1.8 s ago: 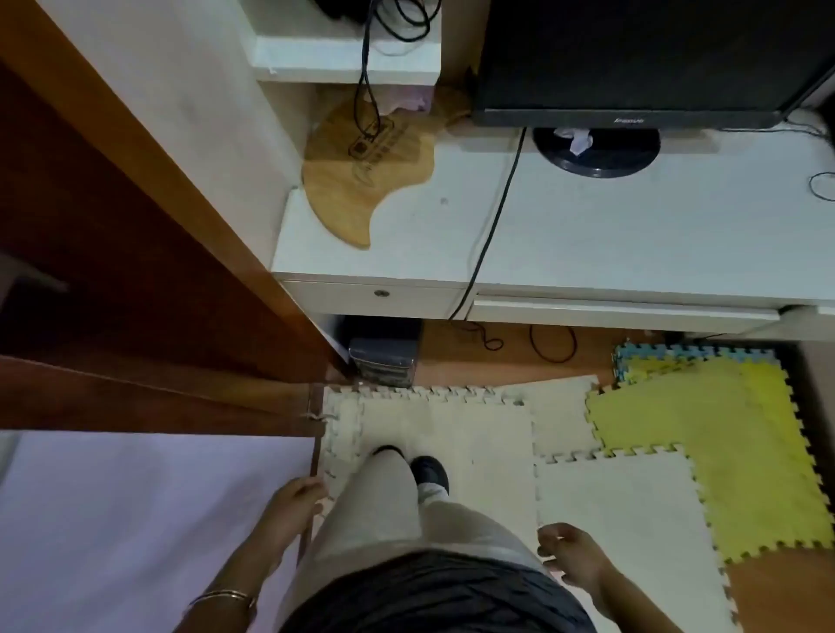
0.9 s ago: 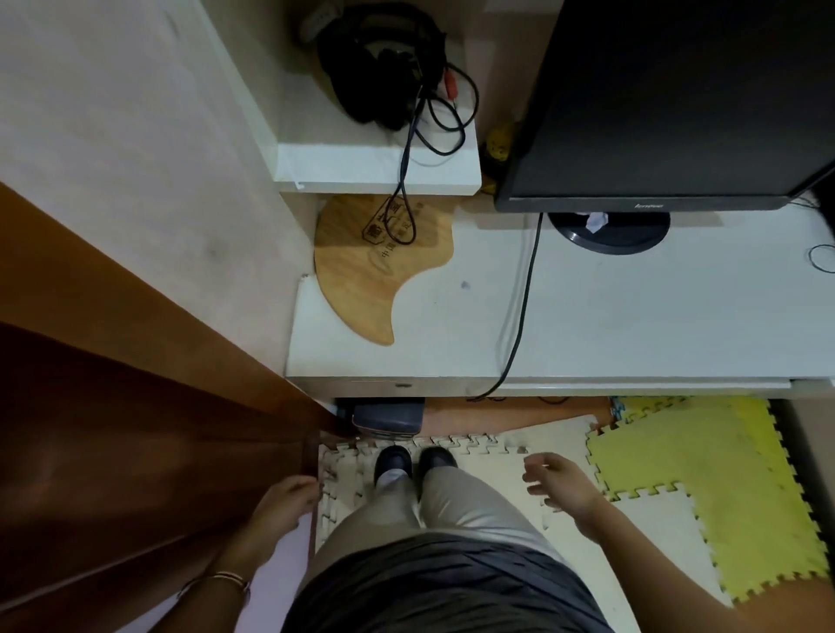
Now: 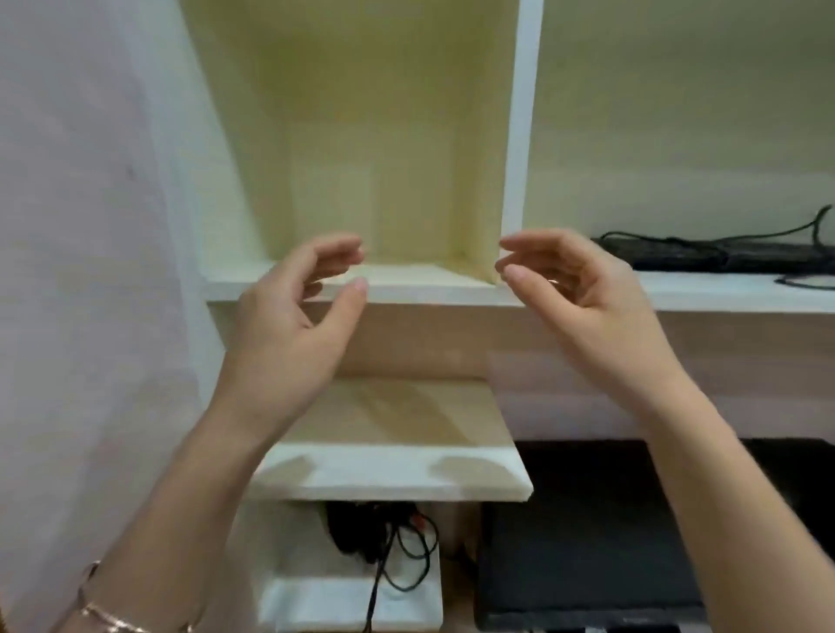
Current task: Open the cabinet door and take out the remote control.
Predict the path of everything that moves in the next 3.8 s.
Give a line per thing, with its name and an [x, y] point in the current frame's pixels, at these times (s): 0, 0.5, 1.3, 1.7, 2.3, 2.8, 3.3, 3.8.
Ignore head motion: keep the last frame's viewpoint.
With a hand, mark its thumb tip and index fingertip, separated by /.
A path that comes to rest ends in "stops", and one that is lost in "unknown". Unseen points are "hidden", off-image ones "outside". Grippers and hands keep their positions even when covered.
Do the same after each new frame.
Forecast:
left hand: [370, 280]/[379, 243] outside outside unknown
right hand: [500, 269]/[492, 247] outside unknown

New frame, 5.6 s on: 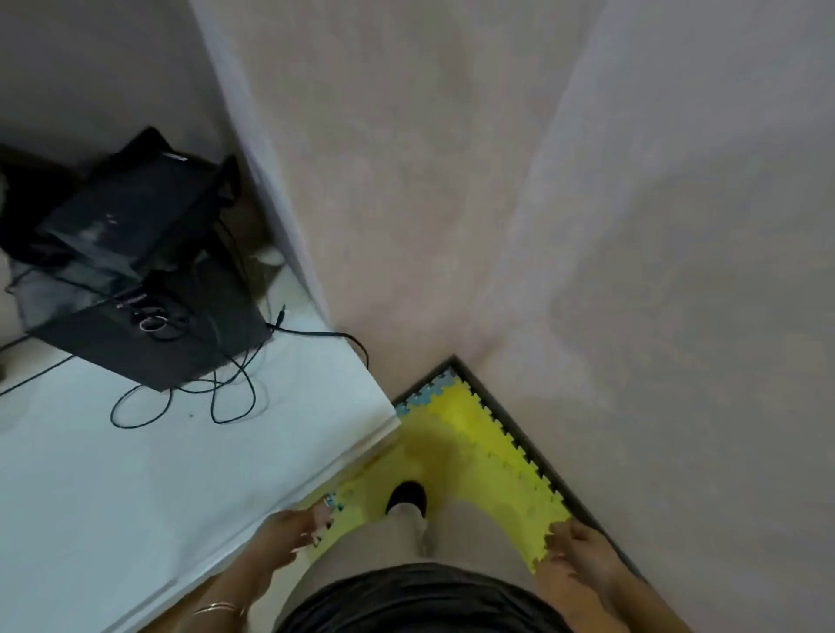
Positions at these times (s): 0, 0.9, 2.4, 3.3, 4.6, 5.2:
left hand: [322, 509]/[322, 519] outside unknown
right hand: [548, 531]/[545, 536] [396, 357]/[386, 357] unknown

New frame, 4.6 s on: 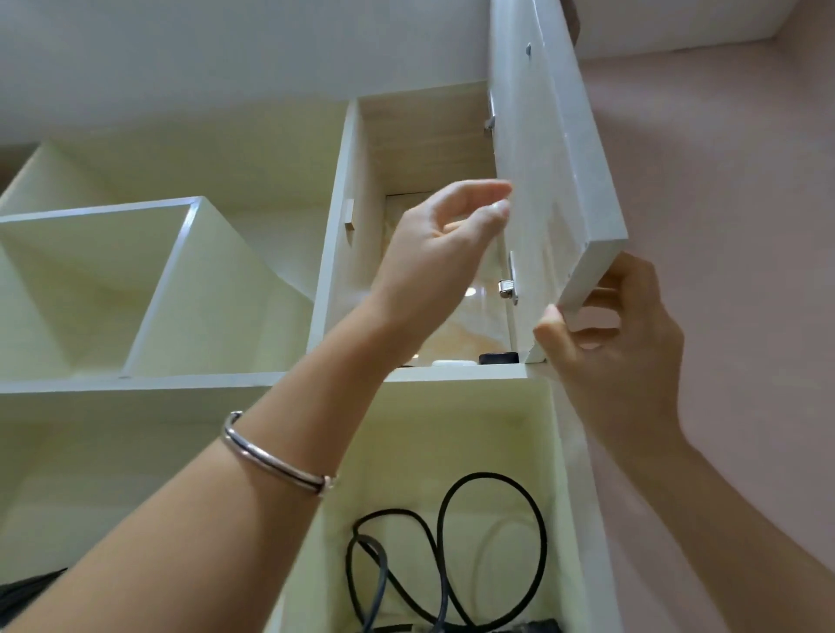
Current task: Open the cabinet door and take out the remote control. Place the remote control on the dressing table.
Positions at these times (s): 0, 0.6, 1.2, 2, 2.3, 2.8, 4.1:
white cabinet door with metal handle: [548, 157] [560, 193] [560, 193] [560, 193] [560, 193] [560, 193] hidden
white remote with red keypad: [352, 365] [352, 365] [347, 365] [283, 324] [197, 345] [87, 388] hidden
left hand: [504, 202]/[527, 185] [328, 352]/[338, 347] [359, 365]/[341, 382] [298, 326]/[289, 321] [213, 346]/[208, 325] [106, 391]/[101, 377] unknown
right hand: [542, 308]/[573, 276] [451, 397]/[450, 379] [439, 312]/[437, 319] [382, 364]/[399, 369] [373, 366]/[388, 375] [352, 334]/[399, 353] unknown

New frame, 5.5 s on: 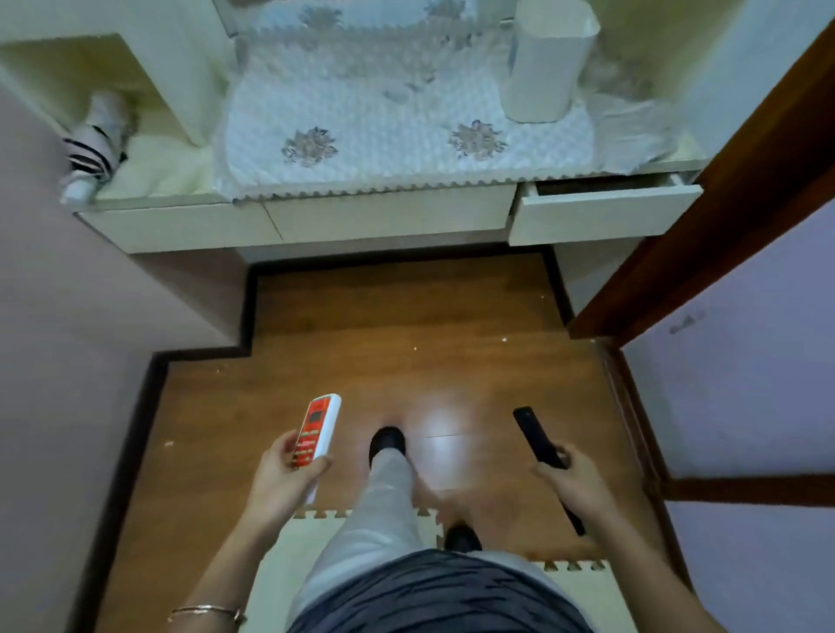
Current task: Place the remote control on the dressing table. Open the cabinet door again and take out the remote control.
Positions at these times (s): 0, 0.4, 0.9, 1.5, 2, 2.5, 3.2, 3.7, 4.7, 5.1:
white remote with red keypad: [313, 441] [298, 288] [297, 209] [239, 116] [243, 111] [248, 112] [258, 115] [248, 100] hidden hidden
short flat black remote: [548, 463] [492, 319] [432, 201] [321, 116] [290, 98] [283, 105] [277, 109] [275, 102] hidden hidden
left hand: [334, 460]/[304, 429] [314, 303]/[293, 291] [313, 221]/[286, 212] [258, 128]/[231, 121] [262, 126]/[239, 111] [265, 126]/[243, 117] [272, 127]/[254, 120] [286, 113]/[298, 115] unknown
right hand: [535, 466]/[541, 448] [481, 326]/[492, 322] [424, 221]/[424, 212] [313, 129]/[328, 134] [288, 109]/[307, 114] [284, 121]/[302, 121] [276, 124]/[293, 124] [325, 127]/[334, 133] [143, 586]/[137, 588] outside

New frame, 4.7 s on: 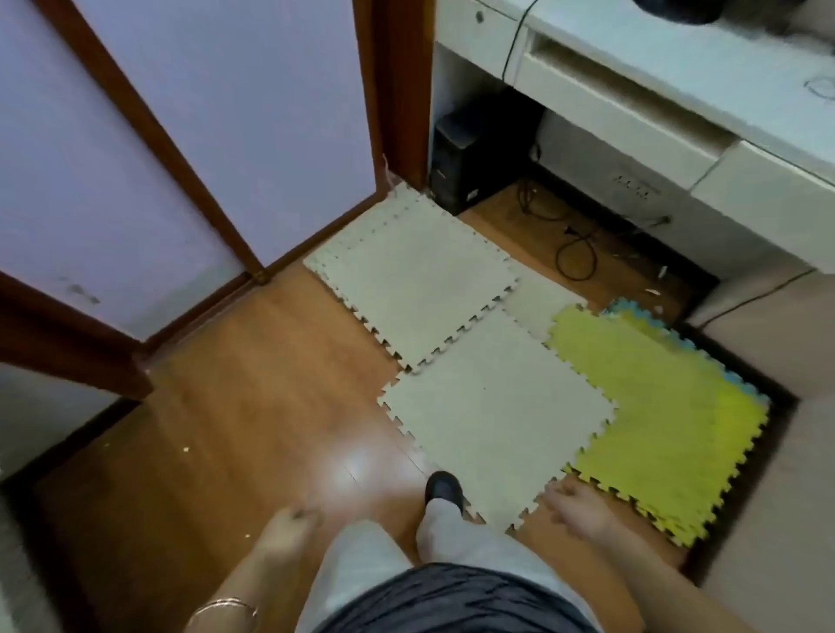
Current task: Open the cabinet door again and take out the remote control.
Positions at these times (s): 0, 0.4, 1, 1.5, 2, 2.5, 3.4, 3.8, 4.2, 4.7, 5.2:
right hand: [540, 499]/[543, 501] [617, 434]/[609, 433] [708, 314]/[692, 323] [765, 324]/[759, 329] outside outside unknown

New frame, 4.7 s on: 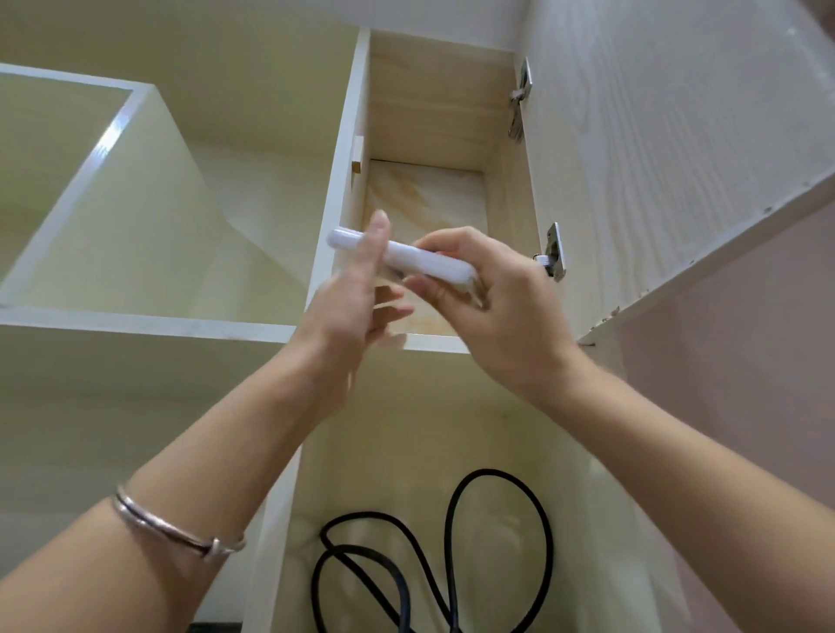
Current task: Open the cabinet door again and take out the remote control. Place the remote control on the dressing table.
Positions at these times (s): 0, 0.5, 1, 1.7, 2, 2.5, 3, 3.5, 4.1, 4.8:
white remote with red keypad: [404, 258] [284, 291] [292, 296] [117, 489] hidden hidden hidden hidden hidden hidden
long curved black remote: hidden [529, 339] [518, 336] [407, 402] hidden hidden hidden hidden hidden hidden
left hand: [389, 213]/[428, 262] [283, 244]/[301, 255] [297, 245]/[313, 262] [162, 434]/[186, 426] unknown
right hand: [408, 274]/[414, 252] [469, 313]/[487, 327] [486, 342]/[493, 354] [360, 410]/[365, 396] unknown

